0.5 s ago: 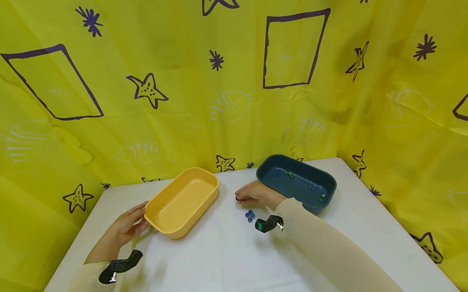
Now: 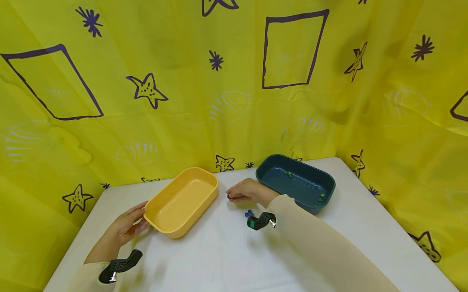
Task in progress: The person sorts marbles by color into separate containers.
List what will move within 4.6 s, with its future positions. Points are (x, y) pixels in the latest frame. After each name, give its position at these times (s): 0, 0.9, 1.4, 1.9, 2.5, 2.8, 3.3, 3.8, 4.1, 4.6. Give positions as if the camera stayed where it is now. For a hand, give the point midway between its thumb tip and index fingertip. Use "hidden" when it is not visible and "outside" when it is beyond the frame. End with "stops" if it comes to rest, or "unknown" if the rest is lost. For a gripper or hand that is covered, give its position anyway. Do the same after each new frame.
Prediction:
blue marble: (228, 196) (213, 197) (206, 195) (204, 194) (183, 192) stops
right hand: (231, 195) (216, 196) (208, 195) (206, 195) (207, 194) (212, 192) (233, 191) (244, 196) (249, 199) (252, 205)

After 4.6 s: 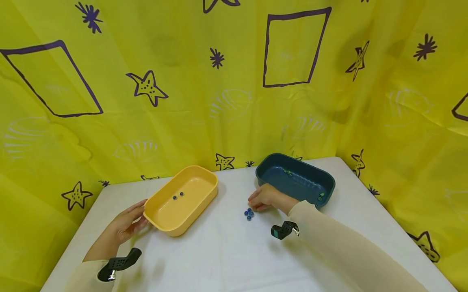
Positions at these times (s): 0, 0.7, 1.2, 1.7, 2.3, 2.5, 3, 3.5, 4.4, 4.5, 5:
blue marble: (249, 209) (249, 209) (249, 210) (249, 210) (248, 208) (247, 206) (243, 202) (236, 200) (223, 198) (221, 197) (216, 195)
right hand: (252, 204) (253, 209) (252, 209) (252, 209) (252, 207) (250, 205) (246, 201) (238, 200) (226, 196) (225, 195) (219, 194)

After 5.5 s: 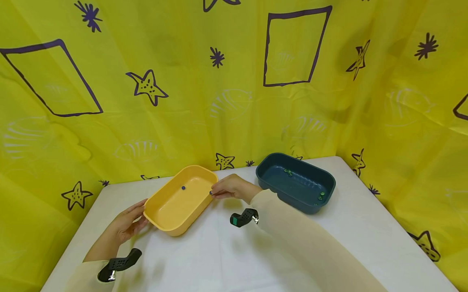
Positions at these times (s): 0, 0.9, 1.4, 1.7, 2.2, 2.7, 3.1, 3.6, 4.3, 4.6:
blue marble: (211, 192) (207, 189) (208, 190) (195, 206) (195, 206) (195, 206) hidden hidden hidden hidden
right hand: (214, 191) (210, 189) (211, 189) (211, 190) (226, 188) (244, 190) (252, 199) (256, 206) (255, 212) (254, 214)

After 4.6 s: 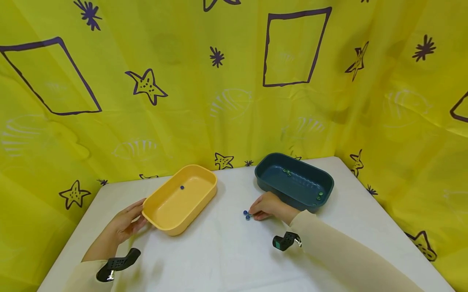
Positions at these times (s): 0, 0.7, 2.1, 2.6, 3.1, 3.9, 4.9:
pale blue marble: (251, 213) (251, 213) (251, 213) (250, 213) (248, 211) (243, 202) (223, 197)
right hand: (253, 213) (254, 215) (254, 214) (254, 213) (253, 211) (246, 200) (226, 195)

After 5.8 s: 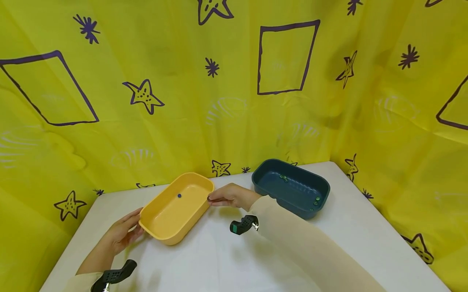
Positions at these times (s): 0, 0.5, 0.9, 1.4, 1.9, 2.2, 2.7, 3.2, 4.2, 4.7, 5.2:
pale blue marble: (208, 199) (204, 197) (203, 197) (158, 225) (158, 225) (158, 225) (158, 225) (158, 225) (158, 225) hidden hidden
right hand: (211, 198) (207, 197) (206, 197) (208, 197) (225, 200) (236, 203) (245, 210) (246, 214) (245, 218) stops

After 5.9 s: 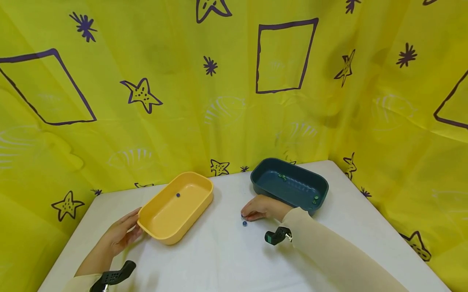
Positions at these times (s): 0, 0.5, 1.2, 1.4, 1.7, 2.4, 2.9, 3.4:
blue marble: (243, 216) (242, 213) (238, 208) (235, 207) (231, 205) (223, 202) (214, 200) (207, 196)
right hand: (245, 215) (244, 212) (240, 209) (238, 207) (233, 204) (225, 201) (216, 199) (209, 196)

